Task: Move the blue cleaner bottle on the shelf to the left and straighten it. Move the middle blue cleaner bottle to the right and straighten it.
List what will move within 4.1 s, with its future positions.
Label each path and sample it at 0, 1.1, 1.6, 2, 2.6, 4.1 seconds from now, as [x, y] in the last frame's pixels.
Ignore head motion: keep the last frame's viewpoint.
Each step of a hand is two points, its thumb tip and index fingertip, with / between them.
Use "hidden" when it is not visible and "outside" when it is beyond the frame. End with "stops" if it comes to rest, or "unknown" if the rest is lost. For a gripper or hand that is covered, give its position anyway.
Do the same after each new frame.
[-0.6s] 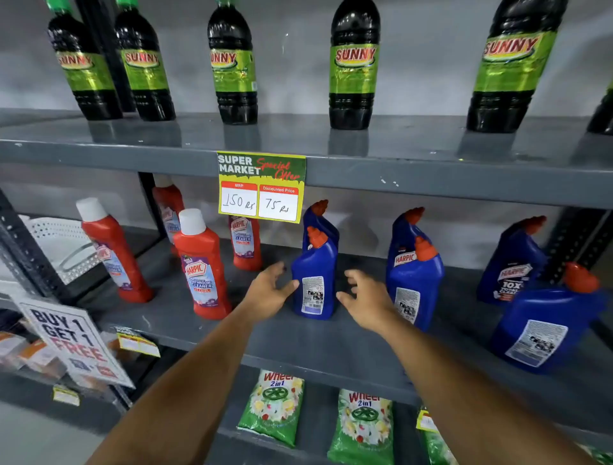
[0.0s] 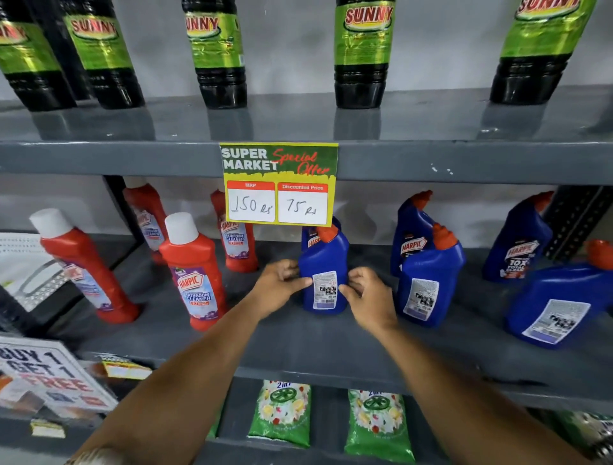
blue Harpic cleaner bottle: [430, 279] [430, 279] [430, 279] [430, 279] [430, 279] [442, 256]
left hand: [309, 282]/[308, 268] [318, 275]/[319, 252] [311, 269]/[310, 260] [311, 277]/[308, 264] [317, 297]/[298, 306] [430, 240]/[435, 240]
right hand: [340, 289]/[346, 276] [327, 294]/[329, 262] [334, 290]/[333, 258] [331, 294]/[334, 260] [357, 301]/[365, 282] [442, 277]/[445, 259]

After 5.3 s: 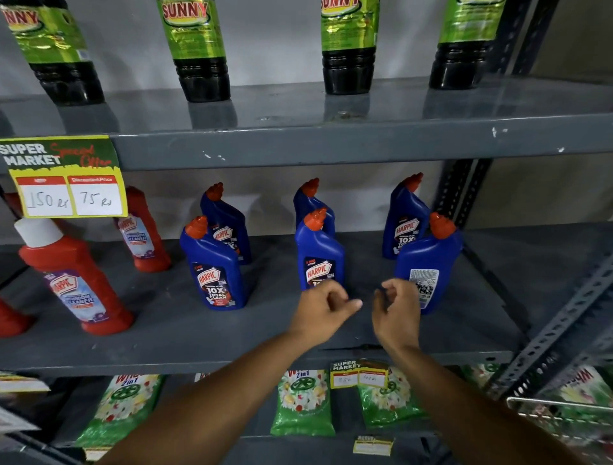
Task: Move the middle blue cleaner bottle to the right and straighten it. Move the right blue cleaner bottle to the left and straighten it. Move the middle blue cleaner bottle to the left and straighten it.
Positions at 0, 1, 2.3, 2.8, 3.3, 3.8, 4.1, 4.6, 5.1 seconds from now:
blue Harpic cleaner bottle: [320, 257] [320, 257] [320, 257] [320, 257] [320, 257] [320, 257] [320, 257] [320, 270] [325, 277]
blue Harpic cleaner bottle: [426, 268] [427, 222] [417, 247] [418, 255] [429, 270] [435, 277] stops
left hand: [359, 298]/[351, 298] [415, 225]/[412, 214] [408, 249]/[402, 235] [406, 268]/[398, 253] [410, 291]/[406, 280] [363, 295]/[361, 297] [295, 274]/[283, 265] [300, 285]/[309, 299] [256, 294]/[262, 294]
right hand: [381, 292]/[387, 287] [421, 249]/[450, 225] [416, 278]/[429, 246] [415, 285]/[423, 258] [430, 295]/[434, 274] [419, 308]/[427, 299] [348, 292]/[353, 264] [333, 295]/[338, 277] [311, 315]/[312, 296]

